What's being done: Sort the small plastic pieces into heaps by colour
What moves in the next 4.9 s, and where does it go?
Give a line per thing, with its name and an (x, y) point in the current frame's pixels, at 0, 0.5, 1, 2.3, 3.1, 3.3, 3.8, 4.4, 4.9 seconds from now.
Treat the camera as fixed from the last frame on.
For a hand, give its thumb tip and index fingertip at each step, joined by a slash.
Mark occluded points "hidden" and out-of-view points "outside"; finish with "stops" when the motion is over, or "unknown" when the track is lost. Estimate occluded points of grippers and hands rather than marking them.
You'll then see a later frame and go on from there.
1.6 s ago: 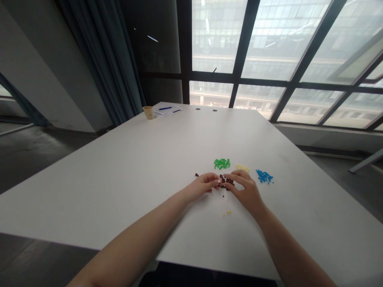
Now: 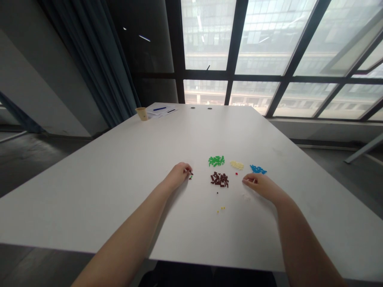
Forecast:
left hand: (188, 172)/(193, 172) (213, 180)/(217, 177) (210, 178)/(212, 172) (193, 173)/(196, 174) (210, 176)/(211, 173) (208, 173)/(208, 171) (205, 178)/(210, 181) (197, 169)/(201, 169) (190, 178)/(193, 178)
right hand: (244, 180)/(244, 185) (222, 177)/(216, 179) (223, 179)/(218, 175) (231, 177)/(228, 179) (231, 179)/(227, 181) stops

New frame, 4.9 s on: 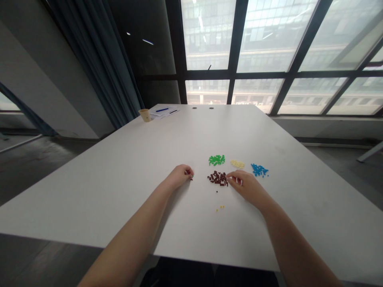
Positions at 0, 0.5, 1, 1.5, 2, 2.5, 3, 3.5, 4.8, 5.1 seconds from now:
small green plastic piece: (191, 178) (207, 171) (214, 176) hidden hidden hidden hidden hidden hidden hidden
left hand: (191, 177)/(193, 177) (207, 172)/(208, 170) (213, 178)/(214, 178) (200, 178)/(201, 175) (189, 181)/(194, 182) (194, 168)/(197, 169) (203, 171)/(206, 171) (202, 171)/(205, 171) (203, 170)/(204, 170) (201, 168)/(201, 169)
right hand: (229, 179)/(226, 181) (221, 178)/(217, 176) (218, 179)/(215, 178) (227, 170)/(224, 172) (217, 153)/(215, 155) (220, 151)/(219, 152) (225, 160)/(216, 155) (223, 158)/(215, 156) (233, 178)/(231, 177) (232, 175)/(232, 174)

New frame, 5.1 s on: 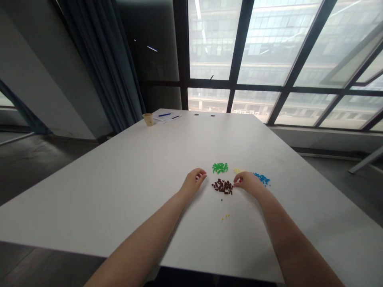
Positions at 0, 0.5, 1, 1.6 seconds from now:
right hand: (235, 183)/(235, 182) (247, 208)/(257, 222) (244, 255)/(246, 232) (236, 222)/(234, 204)

